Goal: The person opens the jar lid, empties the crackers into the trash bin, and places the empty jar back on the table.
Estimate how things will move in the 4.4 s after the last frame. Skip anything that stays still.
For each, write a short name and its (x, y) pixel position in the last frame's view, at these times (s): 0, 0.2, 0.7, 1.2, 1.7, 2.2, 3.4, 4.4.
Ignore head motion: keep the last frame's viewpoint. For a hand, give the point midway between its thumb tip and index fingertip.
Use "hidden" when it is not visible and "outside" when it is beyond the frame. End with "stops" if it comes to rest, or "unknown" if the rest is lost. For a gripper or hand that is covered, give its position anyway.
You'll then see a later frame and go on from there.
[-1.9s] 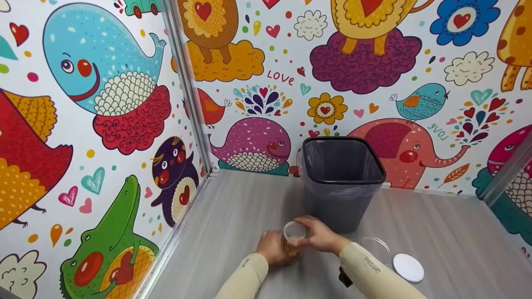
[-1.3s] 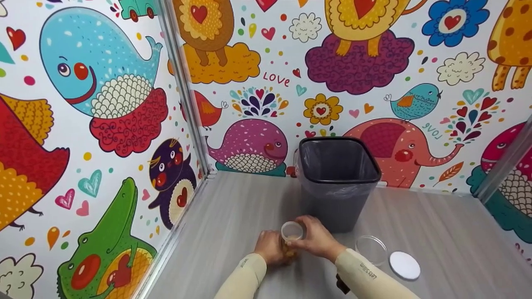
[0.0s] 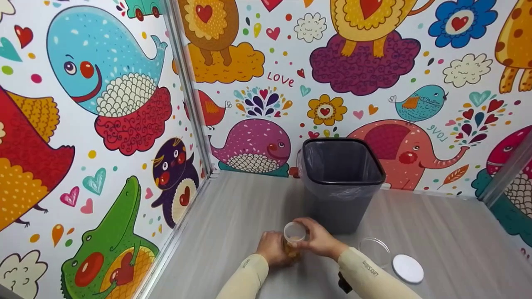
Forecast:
small translucent jar lid: (294, 231) (294, 231) (294, 231) (294, 231) (294, 231) (294, 230) (318, 246) (324, 279)
right hand: (292, 237) (293, 237) (291, 237) (292, 235) (293, 237) (291, 235) (312, 251) (322, 282)

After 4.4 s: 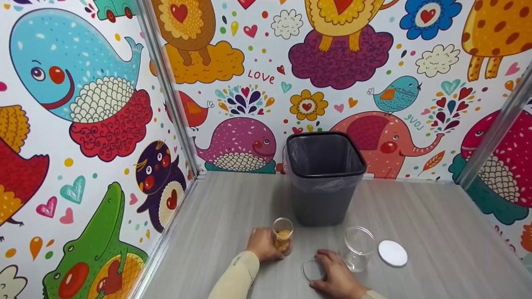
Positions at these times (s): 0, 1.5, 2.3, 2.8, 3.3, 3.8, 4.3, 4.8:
clear plastic jar of crackers: (283, 236) (282, 236) (283, 236) (283, 236) (279, 231) (267, 201) (268, 176) (282, 156)
left hand: (281, 253) (280, 252) (281, 252) (281, 252) (279, 247) (271, 216) (272, 189) (277, 167)
right hand: (312, 274) (306, 257) (359, 165) (352, 167) stops

